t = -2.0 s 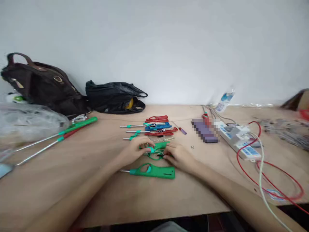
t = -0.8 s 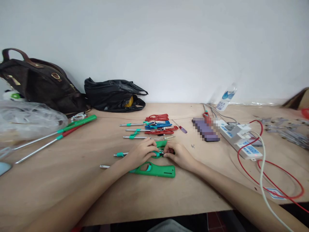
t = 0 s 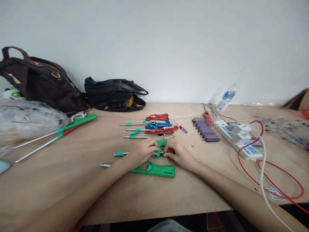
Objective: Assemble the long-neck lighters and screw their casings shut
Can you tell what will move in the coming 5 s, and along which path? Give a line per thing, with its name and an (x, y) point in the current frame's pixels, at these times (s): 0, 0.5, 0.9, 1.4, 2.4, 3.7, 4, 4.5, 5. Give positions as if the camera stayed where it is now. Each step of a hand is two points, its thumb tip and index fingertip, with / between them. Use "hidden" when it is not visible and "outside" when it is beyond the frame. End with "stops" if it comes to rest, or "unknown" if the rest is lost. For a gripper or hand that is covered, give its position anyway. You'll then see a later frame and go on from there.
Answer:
left hand: (157, 152)/(158, 154) (156, 150)/(158, 154) (157, 150)/(158, 154) (157, 150)/(158, 154) (156, 152)/(158, 153) (158, 153)/(157, 155) (158, 153)/(156, 155) (155, 153)/(158, 155) (149, 148)/(150, 152)

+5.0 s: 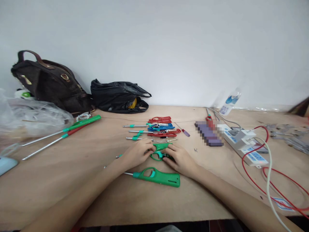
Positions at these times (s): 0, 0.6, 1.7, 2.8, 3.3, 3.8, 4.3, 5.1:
left hand: (152, 150)/(153, 154) (153, 151)/(152, 155) (144, 152)/(144, 156) (146, 151)/(148, 157) (148, 151)/(150, 157) (146, 152)/(147, 157) stops
right hand: (164, 158)/(162, 156) (163, 158)/(162, 157) (162, 160)/(162, 157) (162, 159)/(162, 158) (162, 159)/(162, 157) (161, 159)/(163, 158) (162, 159)/(163, 157) (168, 144)/(164, 143)

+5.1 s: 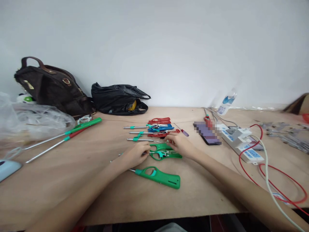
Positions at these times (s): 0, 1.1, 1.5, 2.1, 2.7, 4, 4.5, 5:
green lighter casing half: (163, 146) (169, 148) (167, 152) (166, 155) (166, 156) (166, 155) (164, 151) (184, 154)
left hand: (147, 152)/(146, 156) (146, 154)/(145, 155) (144, 154)/(147, 154) (144, 155)/(147, 154) (146, 154)/(148, 155) (149, 153)/(148, 154) (149, 150)/(149, 153) (152, 151)/(153, 154)
right hand: (168, 144)/(164, 143) (178, 151)/(174, 147) (176, 155)/(172, 152) (175, 160)/(166, 153) (174, 161)/(166, 156) (168, 160)/(165, 154) (170, 155)/(167, 151) (154, 156)/(158, 152)

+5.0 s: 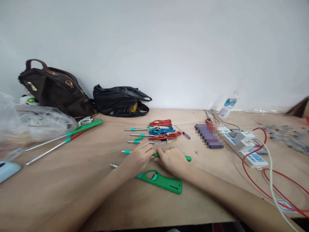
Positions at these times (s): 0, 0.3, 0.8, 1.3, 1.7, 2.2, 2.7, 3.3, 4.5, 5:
green long-neck lighter: (157, 155) (158, 154) (164, 145) (160, 148) (156, 154) (157, 156) (157, 152) (162, 153) stops
green lighter casing half: (186, 158) (189, 156) (194, 150) (192, 152) (188, 155) (187, 157) (187, 154) (167, 153) stops
left hand: (153, 154)/(155, 158) (153, 154)/(157, 150) (138, 146)/(142, 138) (148, 149)/(148, 148) (156, 155)/(153, 156) (154, 155)/(153, 158) (154, 153)/(155, 153) (166, 156)/(168, 153) (165, 157)/(167, 157) (164, 157)/(164, 157)
right hand: (155, 159)/(159, 155) (158, 156)/(160, 152) (164, 148)/(168, 146) (161, 151)/(164, 150) (160, 153)/(162, 157) (158, 155)/(159, 157) (156, 156)/(159, 153) (168, 156)/(170, 154) (183, 143)/(184, 148) (170, 148)/(172, 151)

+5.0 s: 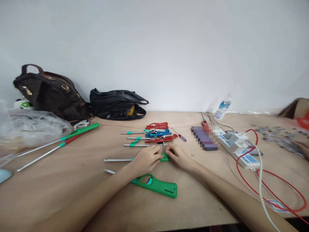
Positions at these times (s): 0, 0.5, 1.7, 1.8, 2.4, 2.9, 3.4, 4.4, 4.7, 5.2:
small purple-handled screwdriver: (182, 137) (182, 137) (182, 137) (179, 136) (183, 127) (172, 135) (170, 135) (166, 142) stops
right hand: (166, 151)/(168, 154) (165, 150)/(166, 154) (168, 144)/(169, 148) (174, 138)/(175, 140) (186, 119)/(185, 119) (174, 133)/(172, 132) (172, 134)/(170, 130) (166, 135)/(166, 136) (165, 135)/(166, 135) (165, 137)/(169, 138)

